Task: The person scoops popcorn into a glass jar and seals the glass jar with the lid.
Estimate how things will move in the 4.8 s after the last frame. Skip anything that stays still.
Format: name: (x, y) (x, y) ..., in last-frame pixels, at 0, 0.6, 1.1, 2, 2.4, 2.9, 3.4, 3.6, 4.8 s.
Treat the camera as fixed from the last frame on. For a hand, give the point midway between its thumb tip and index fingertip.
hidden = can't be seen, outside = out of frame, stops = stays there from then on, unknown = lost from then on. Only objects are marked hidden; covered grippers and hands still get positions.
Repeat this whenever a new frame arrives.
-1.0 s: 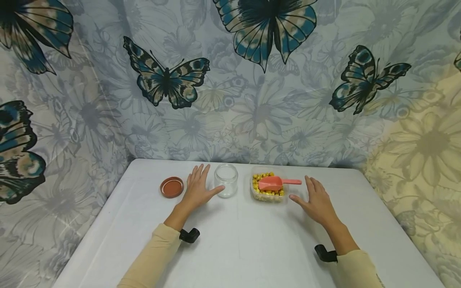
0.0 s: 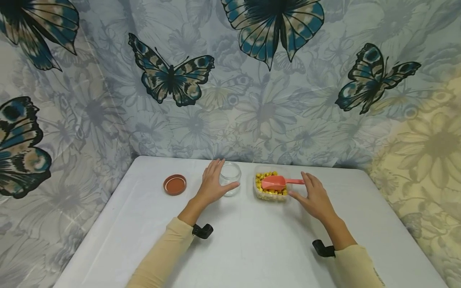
pink plastic scoop: (278, 182) (278, 182) (278, 182) (278, 182) (278, 182) (278, 182) (278, 182) (279, 182) (294, 173)
left hand: (237, 171) (243, 170) (249, 170) (261, 175) (268, 177) (270, 179) (269, 181) (268, 182) (269, 184)
right hand: (303, 183) (301, 182) (300, 181) (300, 178) (302, 177) (304, 178) (304, 177) (306, 177) (317, 160)

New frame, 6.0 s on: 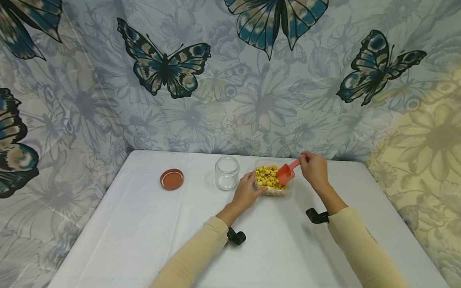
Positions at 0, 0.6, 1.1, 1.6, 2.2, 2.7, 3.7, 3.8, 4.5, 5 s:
right hand: (309, 157) (305, 157) (312, 168) (307, 170) (309, 171) (316, 172) (315, 170) (314, 170) (314, 168) (313, 164)

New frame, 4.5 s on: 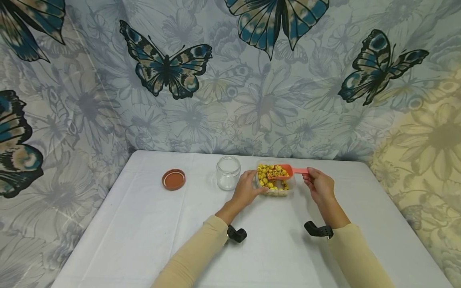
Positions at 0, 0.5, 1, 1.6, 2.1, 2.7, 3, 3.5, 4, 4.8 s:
pink plastic scoop: (287, 171) (284, 169) (280, 166) (273, 161) (266, 158) (257, 158) (255, 159) (254, 160) (254, 159) (251, 158)
left hand: (269, 179) (271, 173) (269, 167) (263, 161) (250, 160) (239, 162) (236, 164) (232, 167) stops
right hand: (316, 168) (314, 164) (311, 161) (303, 155) (295, 152) (287, 153) (285, 153) (284, 154) (284, 153) (280, 148)

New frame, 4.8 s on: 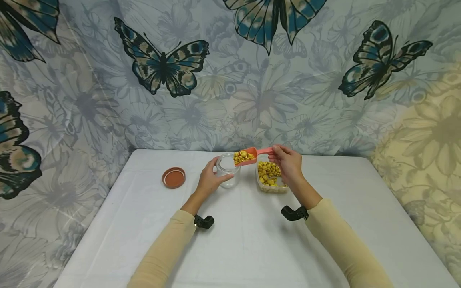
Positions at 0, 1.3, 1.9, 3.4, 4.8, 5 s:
pink plastic scoop: (251, 155) (244, 152) (244, 152) (247, 152) (260, 151) (263, 151)
right hand: (280, 145) (264, 132) (266, 134) (273, 137) (291, 139) (294, 139)

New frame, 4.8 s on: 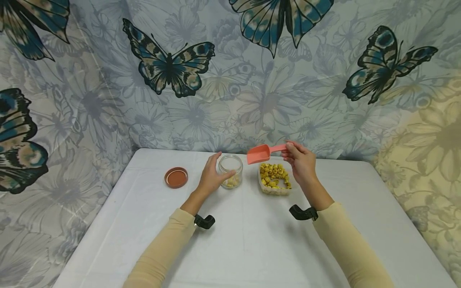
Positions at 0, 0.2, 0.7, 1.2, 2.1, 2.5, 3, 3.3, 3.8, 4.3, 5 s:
pink plastic scoop: (263, 153) (266, 153) (273, 154) (277, 155) (286, 158) (288, 160) (293, 160) (293, 161) (290, 163) (287, 169) (282, 173)
left hand: (234, 161) (236, 161) (243, 159) (256, 164) (268, 171) (269, 175) (271, 177) stops
right hand: (294, 141) (297, 142) (305, 143) (310, 143) (316, 146) (316, 147) (317, 148) (315, 149) (311, 151) (310, 154) (307, 166)

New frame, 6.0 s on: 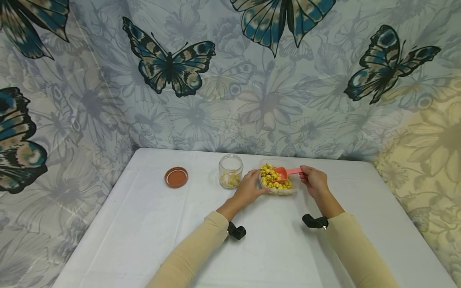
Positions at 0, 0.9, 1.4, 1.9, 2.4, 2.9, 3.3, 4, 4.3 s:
pink plastic scoop: (284, 174) (288, 172) (288, 172) (288, 173) (287, 173) (286, 171) (285, 169) (285, 165) (285, 163)
right hand: (309, 167) (315, 168) (314, 168) (314, 167) (313, 168) (313, 165) (312, 163) (313, 160) (312, 158)

